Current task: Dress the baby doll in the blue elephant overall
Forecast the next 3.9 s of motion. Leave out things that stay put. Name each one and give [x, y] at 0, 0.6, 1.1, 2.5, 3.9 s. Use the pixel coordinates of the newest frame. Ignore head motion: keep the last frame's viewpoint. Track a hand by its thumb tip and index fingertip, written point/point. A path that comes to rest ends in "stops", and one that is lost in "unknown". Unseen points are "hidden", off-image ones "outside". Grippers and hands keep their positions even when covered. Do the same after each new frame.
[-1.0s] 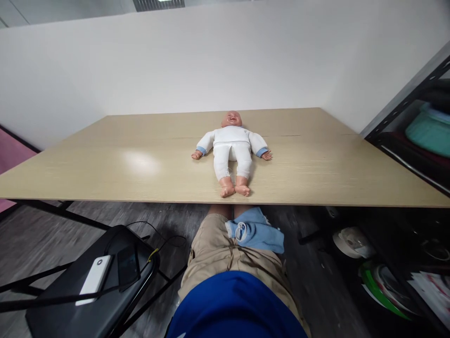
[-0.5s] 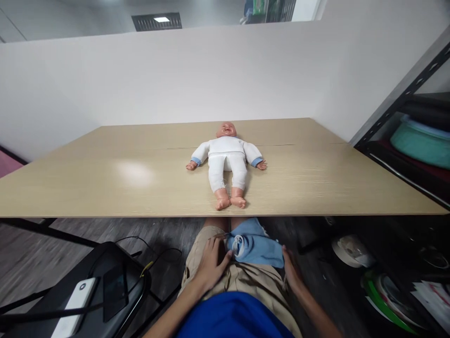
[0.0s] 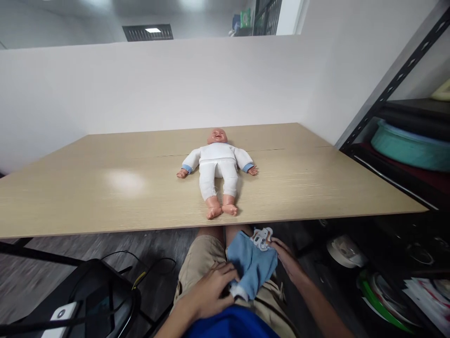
blue elephant overall: [252, 263] [250, 242] [223, 144] [222, 160] [231, 140]
left hand: [233, 296]/[239, 288] [228, 237]/[229, 177] [217, 115]/[214, 117] [220, 127]/[224, 129] [215, 130]/[218, 143]

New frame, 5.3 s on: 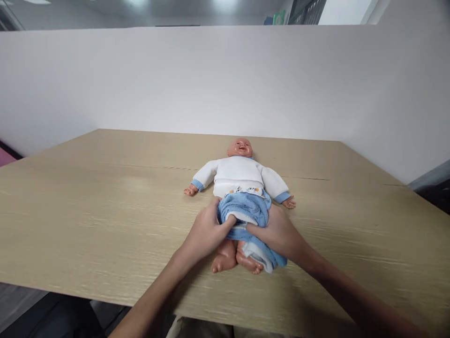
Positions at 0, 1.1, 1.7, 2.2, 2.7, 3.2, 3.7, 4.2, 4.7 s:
blue elephant overall: [247, 221] [241, 263] [239, 264] [241, 245] [241, 233] [242, 242] [250, 250] [250, 236] [252, 231]
right hand: [247, 222]/[245, 206] [244, 257]/[261, 263] [239, 255]/[247, 250] [238, 237]/[233, 217] [236, 241]/[232, 208] [255, 226]/[247, 213] [268, 222]/[253, 205] [269, 205]/[253, 201] [275, 204]/[260, 204]

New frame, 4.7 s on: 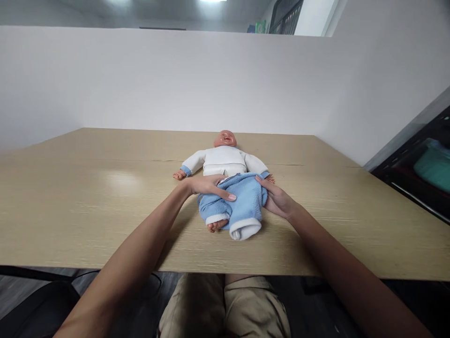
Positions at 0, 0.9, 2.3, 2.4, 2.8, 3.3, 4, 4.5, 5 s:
blue elephant overall: [236, 203] [234, 203] [246, 229] [246, 228] [243, 218] [236, 206] [231, 204] [229, 205] [226, 185]
left hand: [234, 198]/[236, 193] [234, 194]/[246, 185] [241, 222]/[242, 201] [241, 219]/[243, 199] [242, 209]/[246, 189] [235, 203]/[239, 191] [211, 190]/[211, 189] [207, 183]/[212, 178] [219, 160]/[217, 160]
right hand: [254, 178]/[243, 182] [259, 201]/[241, 191] [262, 226]/[263, 216] [260, 224]/[259, 216] [258, 212]/[255, 208] [256, 205]/[254, 187] [248, 179]/[247, 183] [250, 185]/[244, 183] [243, 162]/[244, 163]

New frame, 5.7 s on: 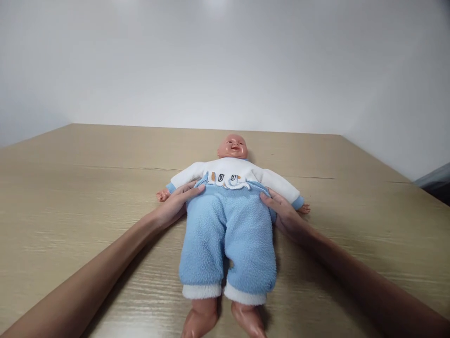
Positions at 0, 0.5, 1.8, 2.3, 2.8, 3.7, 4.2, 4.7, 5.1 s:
blue elephant overall: [229, 225] [229, 221] [232, 217] [234, 215] [234, 214] [231, 214] [230, 212] [230, 214] [231, 218]
left hand: [205, 187]/[211, 189] [209, 182]/[209, 185] [203, 189]/[196, 199] [204, 177]/[205, 179] [204, 185]/[205, 190] [202, 185]/[203, 191] [208, 183]/[208, 187] [203, 181]/[201, 187] [200, 179]/[203, 181]
right hand: [260, 194]/[254, 193] [257, 187]/[256, 192] [261, 192]/[249, 188] [270, 188]/[261, 188] [267, 187]/[259, 187] [266, 196]/[261, 199] [269, 188]/[261, 180] [267, 189]/[259, 183] [267, 193]/[270, 198]

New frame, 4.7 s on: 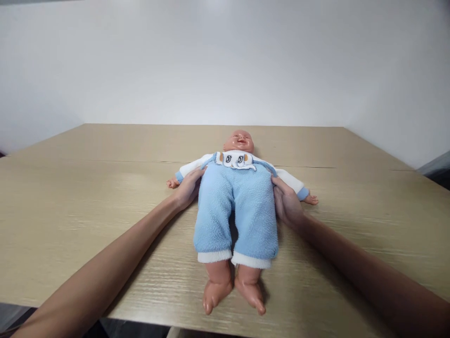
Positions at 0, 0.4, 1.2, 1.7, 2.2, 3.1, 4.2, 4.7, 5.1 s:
blue elephant overall: [236, 199] [237, 203] [242, 205] [242, 207] [240, 209] [233, 205] [234, 208] stops
left hand: [211, 170]/[208, 175] [208, 167]/[211, 170] [205, 165]/[206, 164] [206, 168]/[207, 168] [198, 165]/[201, 163] unknown
right hand: [270, 175]/[263, 171] [270, 180]/[273, 184] [204, 161]/[203, 155] [209, 151]/[203, 143] [213, 158]/[209, 151] [226, 159]/[225, 159] [231, 159]/[226, 158] stops

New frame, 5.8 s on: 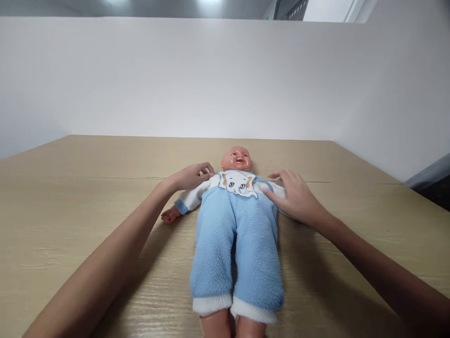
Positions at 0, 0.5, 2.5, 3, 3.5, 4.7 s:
left hand: [216, 176]/[215, 175] [265, 186]/[259, 181] [257, 169]/[247, 175] [254, 170]/[246, 174] [254, 176]/[249, 173] [238, 169]/[234, 167]
right hand: [265, 190]/[269, 180] [302, 219]/[302, 207] [264, 173]/[263, 179] unknown

